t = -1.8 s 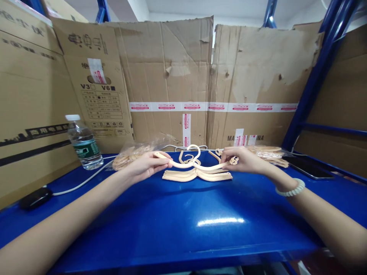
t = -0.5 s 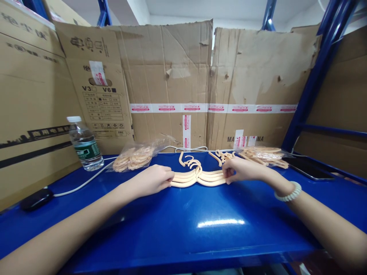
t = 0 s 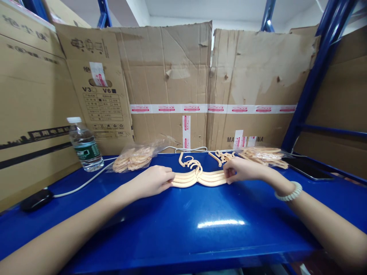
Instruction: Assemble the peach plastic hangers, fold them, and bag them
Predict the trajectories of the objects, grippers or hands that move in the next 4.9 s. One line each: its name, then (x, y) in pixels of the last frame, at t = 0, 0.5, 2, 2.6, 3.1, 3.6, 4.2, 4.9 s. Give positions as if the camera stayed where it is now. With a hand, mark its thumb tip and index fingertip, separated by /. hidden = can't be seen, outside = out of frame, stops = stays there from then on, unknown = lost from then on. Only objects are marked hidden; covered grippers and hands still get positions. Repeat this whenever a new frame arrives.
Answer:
peach folding hanger body: (181, 160) (181, 160) (181, 160) (181, 160) (182, 160) (180, 162) (188, 171) (184, 177)
peach hanger hook: (189, 157) (189, 157) (189, 157) (189, 157) (190, 153) (191, 148) (203, 161) (202, 169)
left hand: (172, 182)/(167, 185) (169, 182)/(165, 184) (165, 176)/(165, 181) (173, 161)/(173, 165) (176, 164)/(182, 163) (179, 160)/(183, 164) (193, 180)/(192, 180) (196, 187)/(192, 185)
right hand: (228, 182)/(229, 181) (228, 182)/(229, 180) (224, 164)/(229, 166) (199, 152)/(200, 152) unknown

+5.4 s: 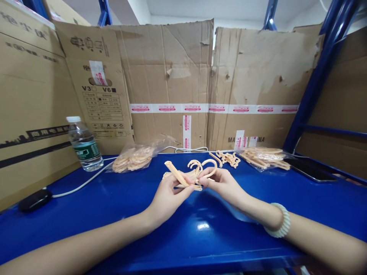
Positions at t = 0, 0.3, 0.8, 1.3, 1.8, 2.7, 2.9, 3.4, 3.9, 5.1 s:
peach folding hanger body: (181, 179) (176, 179) (179, 188) (178, 187) (179, 185) (181, 178) stops
peach hanger hook: (210, 168) (210, 163) (205, 169) (205, 171) (207, 173) (200, 172) (198, 172) (198, 171) (198, 172) (187, 168)
left hand: (197, 186)/(193, 185) (195, 185)/(188, 186) (192, 188)/(190, 193) (196, 191)/(191, 194) (198, 192)/(192, 193) (200, 192)/(193, 186) (199, 192)/(191, 185) stops
right hand: (199, 181)/(199, 181) (203, 175)/(202, 179) (199, 183)/(198, 183) (198, 186)/(201, 184) (197, 189)/(201, 186) (198, 179)/(196, 180) (216, 163)/(210, 163) (219, 160)/(216, 162) (220, 149)/(221, 150) (202, 184)/(200, 187)

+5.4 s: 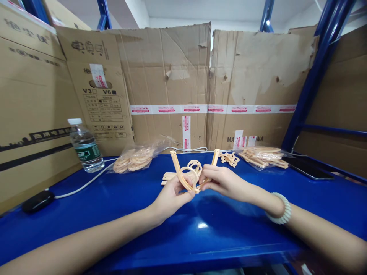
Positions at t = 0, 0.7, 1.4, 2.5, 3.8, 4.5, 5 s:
peach folding hanger body: (183, 180) (185, 181) (186, 181) (186, 180) (199, 185) stops
peach hanger hook: (191, 172) (192, 177) (192, 177) (192, 166) (199, 168) (194, 170) (193, 171)
peach hanger arm piece: (213, 163) (213, 163) (214, 163) (216, 162) (212, 189) (212, 188) (210, 186)
left hand: (200, 194)/(191, 188) (200, 197)/(193, 190) (199, 197)/(194, 188) (197, 186)/(192, 182) (175, 185)/(173, 184) (174, 186)/(171, 189) (194, 204)/(195, 184)
right hand: (201, 187)/(201, 187) (203, 191)/(203, 195) (204, 189)/(202, 194) (201, 183)/(200, 185) (223, 189)/(219, 187) (224, 191)/(222, 189) (219, 183)/(211, 173)

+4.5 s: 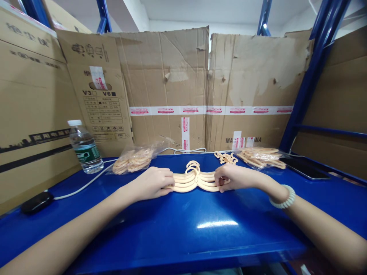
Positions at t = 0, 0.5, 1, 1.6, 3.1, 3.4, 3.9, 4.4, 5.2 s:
stack of peach plastic hangers: (197, 179) (196, 179) (194, 176) (190, 162) stops
peach folding hanger body: (197, 186) (196, 185) (194, 182) (190, 166) stops
peach hanger arm piece: (210, 189) (208, 186) hidden hidden (204, 168) stops
left hand: (173, 187)/(170, 189) (192, 204)/(194, 184) (190, 203)/(187, 177) (188, 176)/(184, 163) (190, 217)/(178, 213) (189, 214)/(179, 212) (188, 206)/(181, 209) (182, 182)/(186, 181) (172, 178)/(175, 179)
right hand: (222, 191)/(220, 190) (218, 184)/(209, 174) (198, 186)/(198, 170) (193, 167)/(194, 157) (193, 216)/(193, 220) (195, 214)/(194, 221) (195, 207)/(195, 214) (200, 180)/(199, 183) (229, 152)/(228, 151)

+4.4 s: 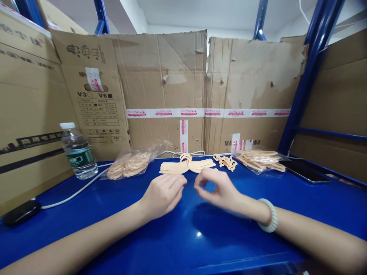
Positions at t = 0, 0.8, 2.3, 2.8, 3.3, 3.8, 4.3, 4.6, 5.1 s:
peach hanger arm piece: (204, 172) (204, 172) (204, 172) (204, 172) (204, 172) (201, 173) (203, 176) (203, 185) (201, 179)
peach plastic hanger clip: hidden hidden (229, 157) (226, 146) (219, 156) (228, 162) (229, 163) (227, 166) (226, 167)
left hand: (181, 188)/(185, 187) (170, 183)/(174, 185) (174, 180)/(174, 186) (173, 179)/(174, 184) (171, 179)/(172, 185) (174, 180)/(177, 179) (170, 185)/(174, 184) (170, 184)/(176, 182) (173, 180)/(176, 180)
right hand: (200, 186)/(199, 189) (229, 155)/(228, 154) (226, 159)/(229, 161) (221, 152)/(227, 155) (218, 167)/(223, 166) (216, 171)/(220, 169) (218, 169)/(220, 170) (217, 171)/(219, 172) (216, 175)/(219, 176)

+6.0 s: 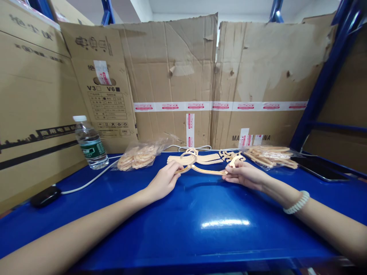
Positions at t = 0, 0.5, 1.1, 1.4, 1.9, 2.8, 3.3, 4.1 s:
peach folding hanger body: (193, 167) (193, 166) (193, 160) (194, 163) (193, 179) stops
peach hanger hook: (192, 155) (192, 153) (189, 142) (195, 154) (193, 169) stops
peach hanger arm piece: (209, 172) (209, 169) (210, 164) (213, 164) (213, 182) stops
peach plastic hanger clip: (234, 161) (236, 157) (239, 154) (240, 158) (237, 179) stops
left hand: (179, 173)/(184, 173) (181, 174)/(186, 174) (182, 173)/(188, 165) (177, 169)/(177, 169) (166, 180)/(166, 183) (161, 173)/(170, 177) (157, 171)/(173, 172) (158, 171)/(174, 173)
right hand: (223, 170)/(228, 170) (224, 167)/(229, 166) (227, 160)/(227, 159) (239, 156)/(235, 156) (240, 180)/(239, 179) (236, 179)/(240, 178) stops

